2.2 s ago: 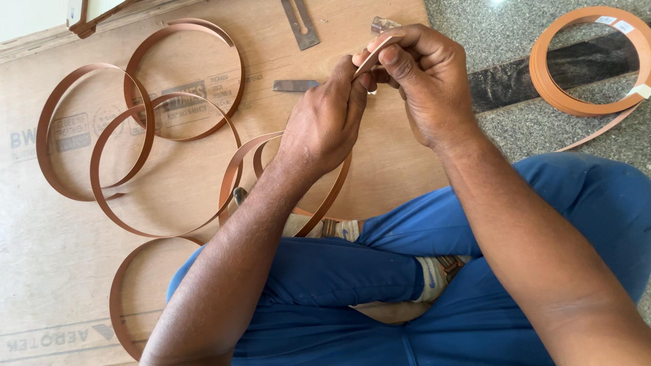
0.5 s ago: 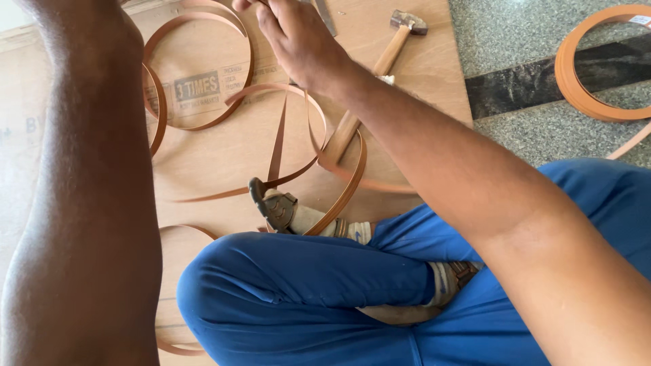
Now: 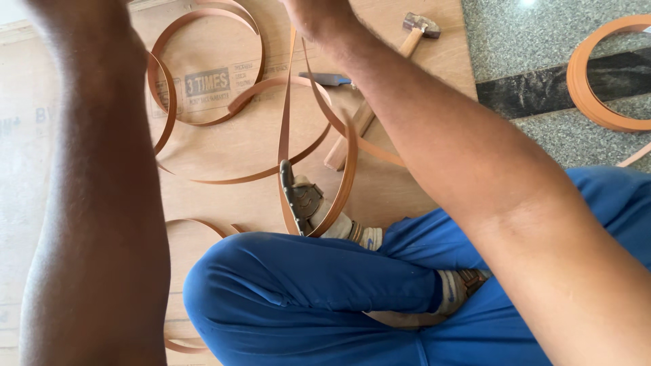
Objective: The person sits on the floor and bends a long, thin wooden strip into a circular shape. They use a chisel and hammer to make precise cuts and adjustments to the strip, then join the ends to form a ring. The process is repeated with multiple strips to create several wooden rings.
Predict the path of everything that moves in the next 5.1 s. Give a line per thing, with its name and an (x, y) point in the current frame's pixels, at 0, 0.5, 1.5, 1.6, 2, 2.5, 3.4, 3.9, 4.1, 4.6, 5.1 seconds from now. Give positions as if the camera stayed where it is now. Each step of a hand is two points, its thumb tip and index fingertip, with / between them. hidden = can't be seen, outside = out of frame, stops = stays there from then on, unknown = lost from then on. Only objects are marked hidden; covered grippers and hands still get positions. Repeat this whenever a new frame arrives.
long orange-brown banding strips: (296, 36) (333, 21) (347, 53) (330, 30) (273, 54) (315, 73) (386, 139) (360, 100) (350, 95) (386, 131) (386, 123)
curled brown strip loop: (244, 130) (235, 166) (388, 174) stops
left hand: (213, 71)/(184, 57) (301, 175)/(280, 143) (310, 58)/(313, 50) (254, 31)/(262, 29) (90, 64)/(93, 80) (188, 118)/(182, 115) (365, 142)/(366, 135) (272, 98)/(273, 105) (240, 99)/(245, 105) (368, 139)/(364, 133) (344, 132)/(338, 138)

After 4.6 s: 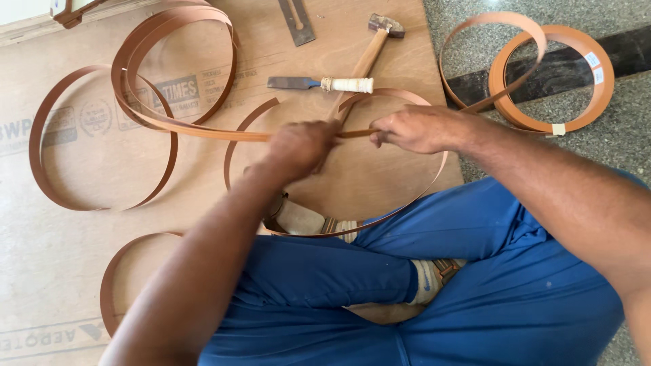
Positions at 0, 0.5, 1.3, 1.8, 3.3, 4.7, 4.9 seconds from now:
long orange-brown banding strips: (354, 133) (353, 126) (349, 138) (353, 139) (380, 97) (407, 81) (397, 102)
left hand: (337, 141)/(333, 135) (313, 135)/(308, 141) (314, 143)/(315, 146) (319, 141)/(321, 145) (303, 126)/(304, 125) (262, 119)/(265, 115) (277, 121)/(282, 116)
right hand: (375, 139)/(379, 144) (397, 121)/(395, 129) (382, 138)/(385, 147) (379, 140)/(376, 139) (466, 79)/(463, 79) (556, 84)/(559, 89) (519, 100)/(528, 71)

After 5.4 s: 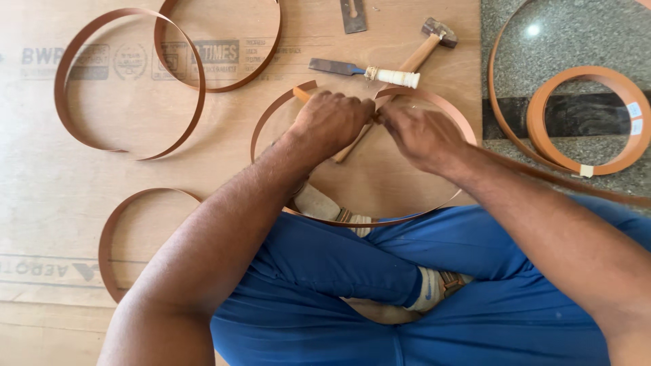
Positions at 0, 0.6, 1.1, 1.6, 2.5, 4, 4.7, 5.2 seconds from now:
long orange-brown banding strips: (377, 117) (387, 119) (388, 119) (387, 120) (381, 123) (378, 115) (361, 95) (376, 106)
left hand: (367, 118)/(358, 115) (371, 119)/(371, 110) (372, 123)/(371, 110) (373, 121)/(374, 111) (357, 122)/(357, 123) (347, 114)/(344, 115) (307, 88)/(304, 95) (346, 101)/(349, 102)
right hand: (384, 122)/(385, 117) (393, 126)/(399, 119) (393, 127)/(402, 124) (391, 127)/(404, 124) (396, 133)/(408, 130) (400, 124)/(404, 120) (407, 113)/(416, 112) (398, 119)/(406, 117)

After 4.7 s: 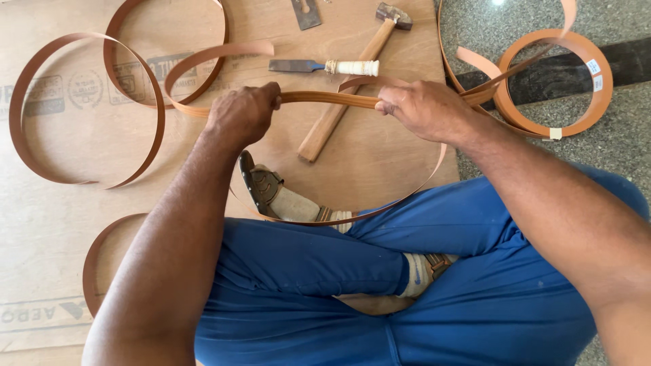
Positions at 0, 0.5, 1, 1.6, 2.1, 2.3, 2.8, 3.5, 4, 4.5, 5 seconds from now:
long orange-brown banding strips: (330, 98) (347, 106) (332, 99) (337, 95) (345, 87) (343, 88) (325, 99) (319, 106) (333, 118) stops
left hand: (275, 97)/(274, 104) (316, 105)/(320, 105) (285, 101)/(282, 106) (292, 95)/(292, 101) (267, 90)/(270, 98) (260, 93)/(263, 101) (242, 105)/(245, 111) (245, 108)/(249, 114) (293, 115)/(295, 98) unknown
right hand: (378, 110)/(387, 108) (370, 117)/(378, 113) (378, 109)/(387, 106) (378, 105)/(385, 103) (413, 88)/(417, 98) (419, 88)/(423, 102) (398, 105)/(385, 94) (379, 113)/(386, 120) (382, 118)/(385, 126) stops

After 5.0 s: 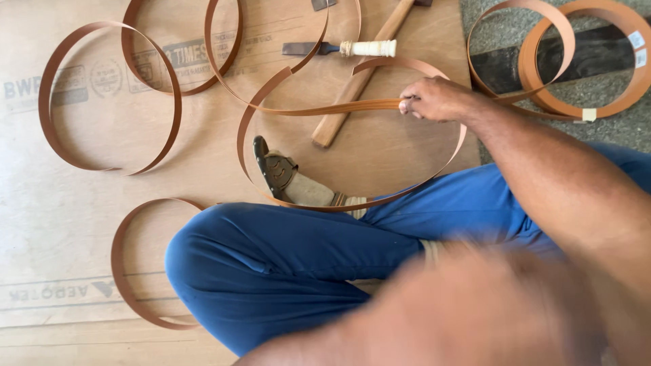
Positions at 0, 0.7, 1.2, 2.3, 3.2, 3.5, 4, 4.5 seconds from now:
long orange-brown banding strips: (341, 108) (362, 67) (348, 76) (246, 114) (313, 120) (311, 118) (268, 140) (253, 137)
curled brown strip loop: (351, 135) (98, 105) (95, 124) (172, 282) hidden hidden hidden hidden
curled brown strip loop: (110, 98) (110, 98) (73, 82) (159, 281) (103, 263) stops
curled brown strip loop: (182, 37) (182, 37) (182, 37) (123, 198) hidden hidden hidden hidden
right hand: (402, 106)/(406, 112) (425, 79)/(432, 86) (408, 94)/(408, 105) (279, 125)/(285, 131) (351, 121)/(362, 129) (415, 103)/(421, 111) (404, 126)/(409, 132) (410, 125)/(416, 133)

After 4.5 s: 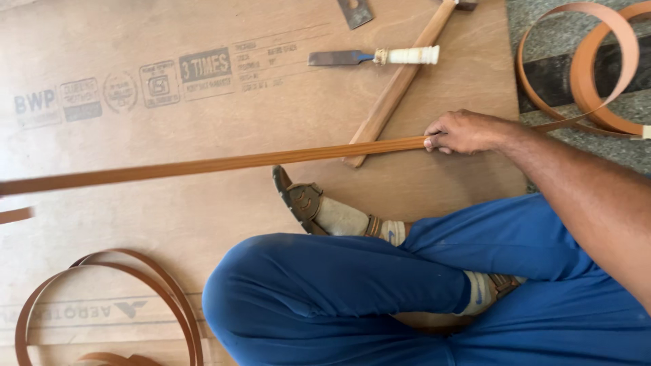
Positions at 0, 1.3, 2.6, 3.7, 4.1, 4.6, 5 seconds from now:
long orange-brown banding strips: (264, 160) (357, 155) (316, 141) (315, 139) (317, 143) (325, 141) (322, 145)
wooden-handled hammer: (403, 77) (372, 65) (353, 57) stops
chisel with white handle: (375, 57) (349, 55) (316, 4) stops
left hand: (90, 170)/(67, 187) (337, 115)/(323, 93) (401, 131)/(401, 126) (390, 135)/(402, 130) (392, 144)/(406, 132) (399, 158)/(416, 133) (398, 160)/(415, 135)
right hand: (430, 144)/(435, 151) (430, 144)/(437, 147) (426, 126)/(429, 131) (421, 132)/(443, 123) (422, 133)/(437, 126) (419, 132)/(437, 123) (419, 117)/(436, 118)

